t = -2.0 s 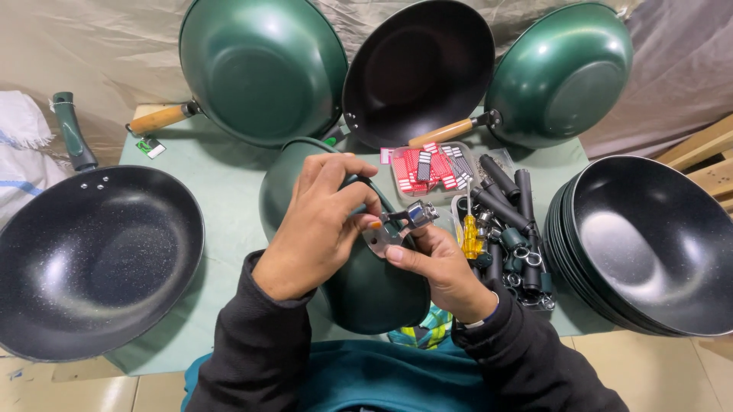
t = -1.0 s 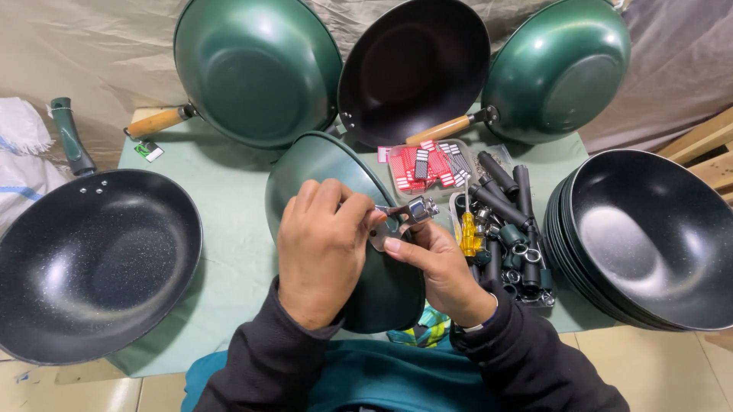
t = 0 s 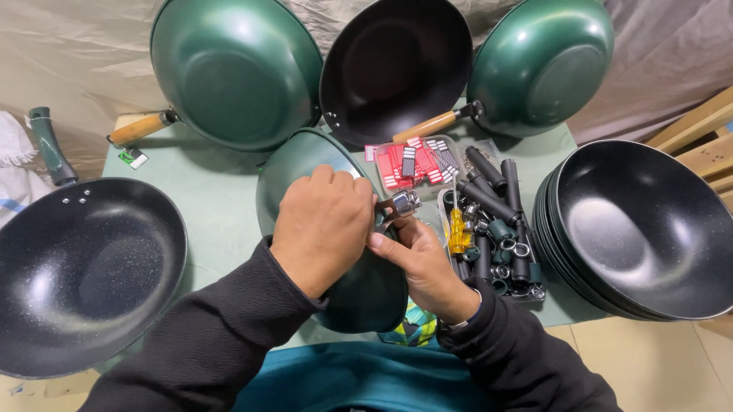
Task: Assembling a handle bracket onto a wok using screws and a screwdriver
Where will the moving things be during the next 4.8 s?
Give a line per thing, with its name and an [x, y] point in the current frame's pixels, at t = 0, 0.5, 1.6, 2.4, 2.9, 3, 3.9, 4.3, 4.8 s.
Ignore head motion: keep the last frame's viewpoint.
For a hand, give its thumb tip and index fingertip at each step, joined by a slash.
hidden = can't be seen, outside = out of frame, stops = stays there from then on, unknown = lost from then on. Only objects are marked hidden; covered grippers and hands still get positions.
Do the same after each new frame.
green wok with black interior: [332, 229] [334, 233] [334, 231] [316, 235] [264, 250] [253, 254] [285, 249] [303, 240] [303, 240]
metal handle bracket: [395, 207] [394, 207] [391, 207] [360, 219] [257, 211] [236, 219] [172, 275] [200, 273] [198, 273]
left hand: [369, 197]/[350, 204] [363, 208]/[353, 202] [366, 209]/[354, 199] [323, 254]/[333, 231] [295, 268]/[237, 227] [271, 274]/[219, 233] [225, 298]/[208, 275] [243, 276]/[237, 270] [243, 273]/[238, 270]
right hand: [367, 232]/[363, 209] [373, 233]/[372, 217] [372, 233]/[367, 212] [358, 269]/[346, 230] [313, 340]/[312, 331] [304, 345]/[303, 335] [295, 313]/[287, 286] [421, 206]/[418, 207] [422, 215]/[424, 221]

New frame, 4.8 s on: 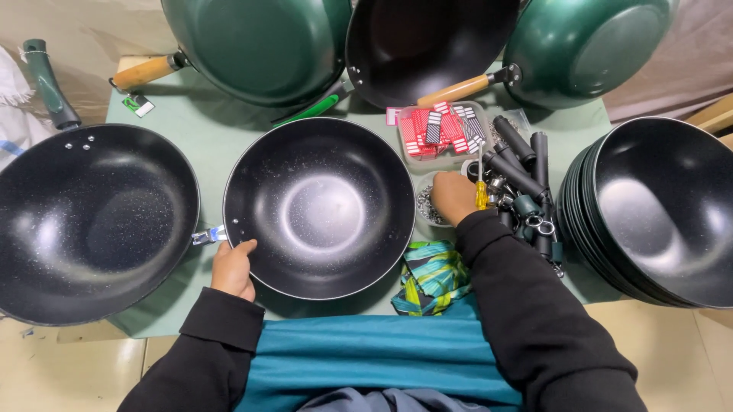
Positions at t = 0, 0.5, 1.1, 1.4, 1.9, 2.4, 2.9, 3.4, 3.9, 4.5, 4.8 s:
small silver screw: hidden hidden hidden hidden hidden [267, 228] [233, 232] [251, 219] [242, 229] stops
left hand: [255, 239]/[249, 235] [256, 237]/[251, 234] [251, 238]/[246, 235] [237, 231]/[241, 230] [232, 237]/[228, 238] [256, 234]/[257, 226] [236, 232]/[237, 226] [220, 248]/[225, 248] [231, 242]/[230, 239] [230, 243]/[225, 241] [232, 245]/[231, 246]
right hand: [441, 189]/[443, 195] [434, 195]/[434, 197] [433, 199]/[437, 200] [430, 201]/[436, 203] [449, 182]/[454, 180] [271, 227]/[275, 225] [238, 236]/[238, 233] [255, 224]/[252, 219] [246, 230]/[244, 224] stops

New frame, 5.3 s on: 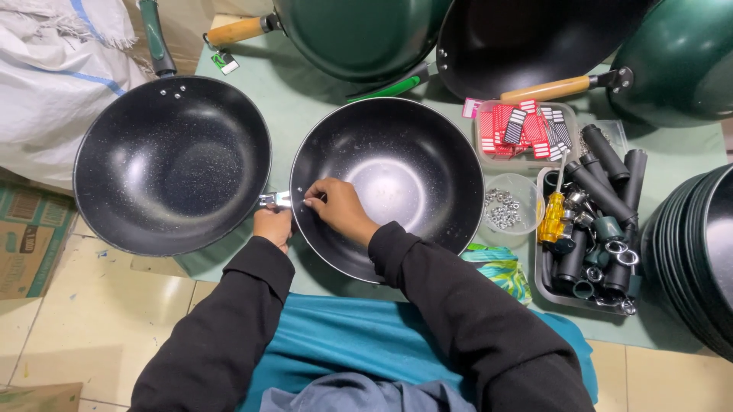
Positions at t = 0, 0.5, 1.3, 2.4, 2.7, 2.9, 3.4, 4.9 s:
right hand: [306, 200]/[308, 198] [307, 201]/[308, 199] [305, 201]/[308, 200] [306, 201]/[308, 199] [306, 200]/[308, 199] [306, 201]/[308, 200] [307, 199]/[308, 199] [301, 254]/[306, 202]

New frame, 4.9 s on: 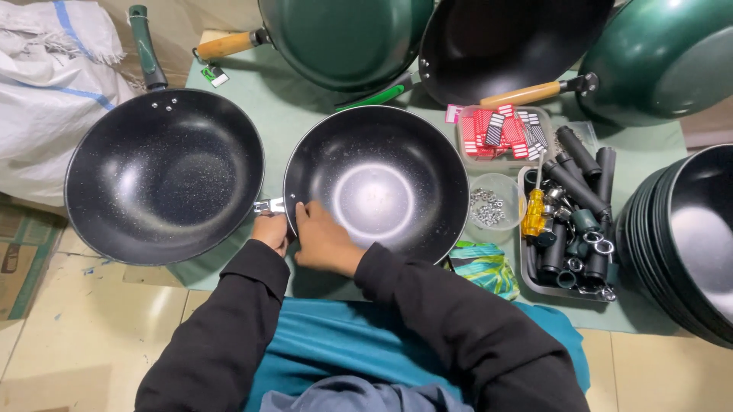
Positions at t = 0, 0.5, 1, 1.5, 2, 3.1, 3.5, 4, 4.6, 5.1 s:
green wok with black interior: [376, 192] [369, 189] [349, 179] [422, 165] [447, 171] [450, 182] [450, 183] [450, 184] [430, 176] [365, 176]
metal handle bracket: [269, 206] [265, 206] [276, 177] [497, 130] [524, 139] [534, 165] [532, 166] [531, 167] [482, 149] [270, 189]
left hand: [286, 214]/[284, 215] [279, 213]/[281, 216] [279, 193]/[274, 191] [474, 134]/[469, 137] [501, 145]/[500, 140] [506, 164]/[507, 161] [504, 163]/[508, 169] [505, 167]/[504, 173] [462, 150]/[455, 153] [281, 201]/[279, 204]
right hand: [297, 256]/[300, 206] [308, 250]/[296, 209] [314, 241]/[286, 196] [464, 201]/[459, 170] [503, 189]/[493, 169] [502, 191]/[490, 177] [501, 195]/[492, 183] [500, 195]/[491, 182] [420, 242]/[421, 208] [343, 255]/[302, 190]

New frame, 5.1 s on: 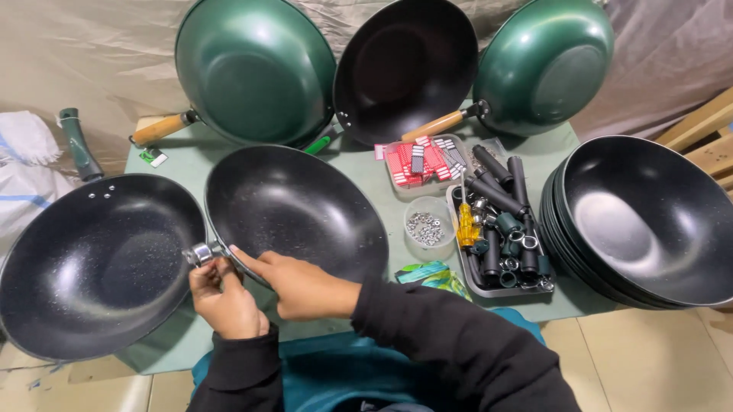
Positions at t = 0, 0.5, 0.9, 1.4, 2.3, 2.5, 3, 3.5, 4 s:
metal handle bracket: [206, 253] [208, 277] [208, 272] stops
left hand: [219, 262]/[217, 266] [231, 268]/[230, 272] [247, 272]/[239, 273] [250, 265]/[238, 264] [251, 263]/[240, 258] stops
right hand: [283, 301]/[233, 248] [255, 295]/[243, 268] [354, 220]/[341, 213] [430, 211]/[429, 214] [434, 214]/[433, 219] [431, 213]/[426, 216] [423, 220]/[418, 215] stops

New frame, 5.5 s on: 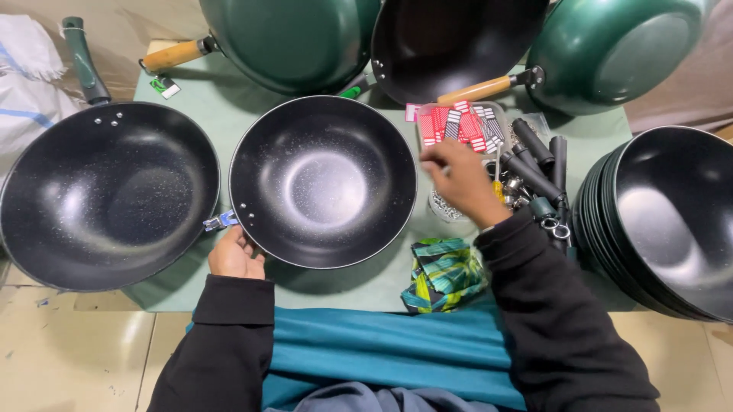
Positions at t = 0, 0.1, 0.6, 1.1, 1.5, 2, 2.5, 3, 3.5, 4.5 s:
left hand: [242, 223]/[242, 223] [225, 232]/[224, 231] [219, 227]/[234, 234] [237, 255]/[234, 233] [240, 240]/[226, 227] [243, 226]/[233, 222] [242, 228]/[236, 223] [248, 225]/[244, 220] [248, 228]/[239, 222] [247, 232]/[246, 228]
right hand: [424, 165]/[421, 159] [379, 179]/[373, 177] [231, 261]/[229, 257] [252, 212]/[250, 210] [257, 222]/[254, 219] [256, 222]/[254, 218] [254, 223]/[255, 220] [254, 222]/[255, 220] [257, 224]/[253, 221] [255, 243]/[252, 221]

